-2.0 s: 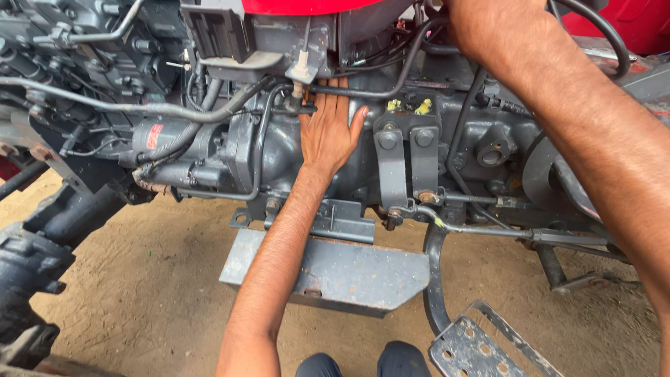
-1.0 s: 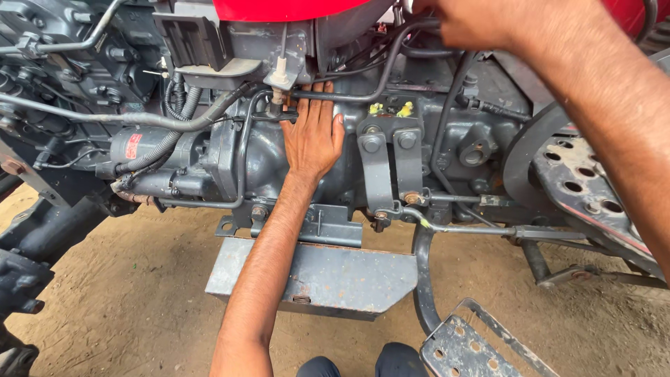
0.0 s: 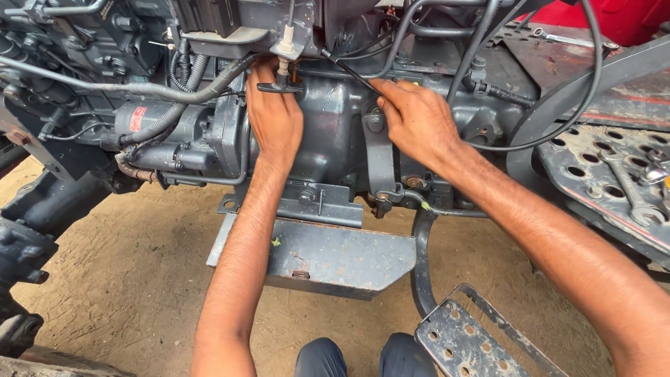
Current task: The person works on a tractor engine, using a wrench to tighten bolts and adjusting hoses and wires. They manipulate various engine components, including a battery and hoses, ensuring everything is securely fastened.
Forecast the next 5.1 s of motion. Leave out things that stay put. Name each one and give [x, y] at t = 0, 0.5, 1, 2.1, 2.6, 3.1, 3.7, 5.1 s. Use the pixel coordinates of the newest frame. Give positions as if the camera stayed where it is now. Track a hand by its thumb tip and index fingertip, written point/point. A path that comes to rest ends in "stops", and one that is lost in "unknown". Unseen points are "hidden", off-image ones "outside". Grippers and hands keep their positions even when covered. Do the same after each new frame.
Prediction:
thin black control cable: [560, 130] [552, 152] [559, 161] [531, 111] [491, 123] [503, 126] [511, 121] [530, 124]
left hand: [281, 83]/[274, 60] [277, 95]/[270, 65] [271, 92]/[264, 67] [261, 82]/[251, 70] [250, 91]/[256, 90] unknown
right hand: [382, 101]/[372, 81] [387, 102]/[385, 84] [398, 106]/[392, 91] [380, 75]/[377, 74] [347, 66]/[346, 63] [344, 59]/[338, 47] [340, 59]/[334, 47] [389, 82]/[380, 59]

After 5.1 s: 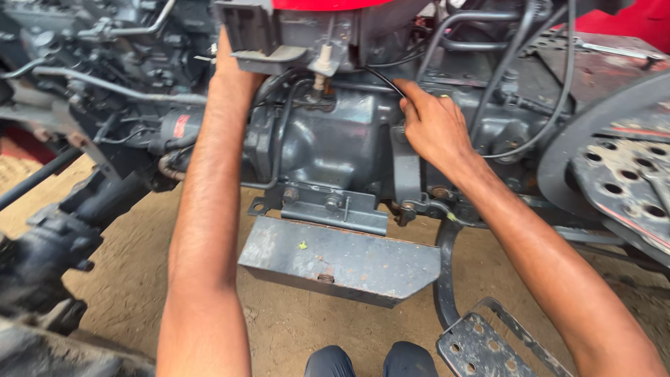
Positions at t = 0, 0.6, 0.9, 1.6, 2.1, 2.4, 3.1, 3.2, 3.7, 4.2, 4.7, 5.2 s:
thin black control cable: [534, 140] [378, 95] [382, 100] [420, 159] [425, 155] [430, 149] [441, 141] [437, 137] [445, 128] [459, 139] [376, 87] [463, 141]
left hand: [276, 40]/[270, 24] [249, 55]/[260, 35] unknown
right hand: [405, 101]/[397, 82] [381, 106]/[377, 95] [401, 105]/[398, 114] [361, 104]/[375, 99] [348, 106]/[354, 110] [355, 90]/[363, 93] [354, 90]/[356, 90] [349, 88]/[349, 89] [356, 89]/[358, 98] [370, 91]/[373, 82] [379, 94]/[382, 83] [382, 96]/[380, 83]

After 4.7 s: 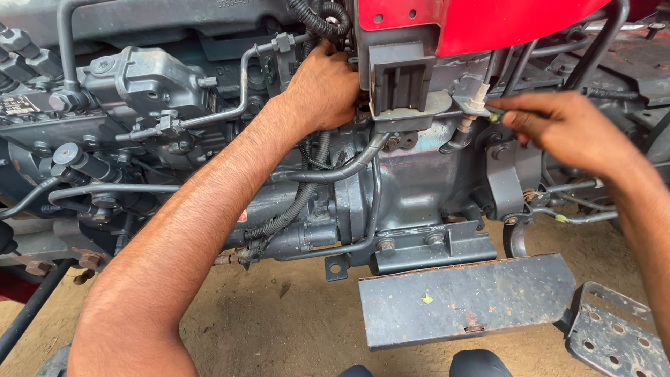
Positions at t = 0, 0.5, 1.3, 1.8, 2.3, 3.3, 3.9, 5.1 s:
thin black control cable: [496, 110] [648, 155] outside [669, 130] [658, 131] [635, 135] [646, 131] [646, 112]
left hand: [349, 100]/[349, 90] [350, 100]/[348, 82] [348, 94]/[343, 87] [341, 100]/[347, 81] [348, 96]/[347, 82] [354, 100]/[361, 89] [347, 90]/[342, 80] [332, 95]/[328, 82]
right hand: [509, 119]/[497, 104] [503, 118]/[489, 103] [495, 111]/[480, 97] [492, 107]/[478, 92] [479, 103]/[479, 112] [480, 114]/[477, 122] [498, 126]/[484, 114] [481, 113]/[471, 97]

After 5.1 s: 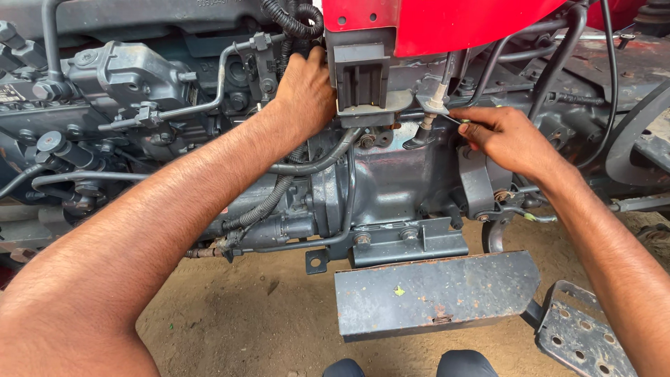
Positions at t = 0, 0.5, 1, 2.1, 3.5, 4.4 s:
thin black control cable: [607, 134] [606, 124] [604, 127] [597, 164] [578, 170] [585, 169]
left hand: [325, 106]/[322, 94] [325, 104]/[323, 99] [319, 100]/[313, 97] [320, 90]/[328, 80] [324, 107]/[328, 91] [312, 113]/[313, 106]
right hand: [462, 129]/[454, 114] [471, 110]/[458, 98] [437, 116]/[437, 112] [452, 139]/[450, 136] [448, 137]/[447, 136] [441, 139]/[444, 134]

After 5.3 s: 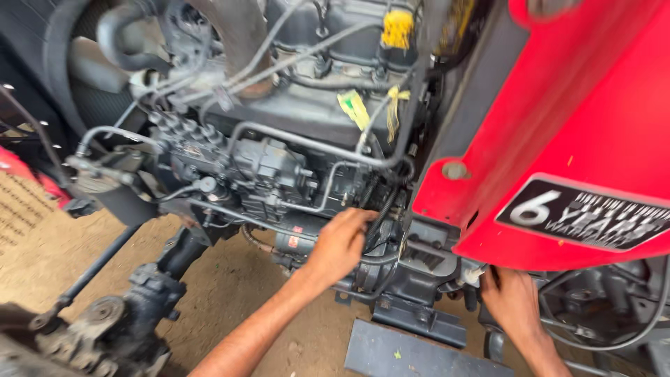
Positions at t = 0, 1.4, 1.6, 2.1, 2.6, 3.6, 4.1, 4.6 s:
thin black control cable: [618, 345] outside outside outside [660, 366] hidden hidden hidden
left hand: [357, 231]/[372, 214] [392, 181]/[394, 177] [399, 186]/[398, 186] [403, 201]/[402, 171] [306, 186]/[326, 150] [271, 154]/[289, 126] [274, 159]/[292, 131] [276, 157]/[294, 129]
right hand: [487, 268]/[491, 263] [506, 262]/[509, 248] [509, 255]/[531, 235] [513, 264]/[535, 238] [467, 301]/[472, 286] unknown

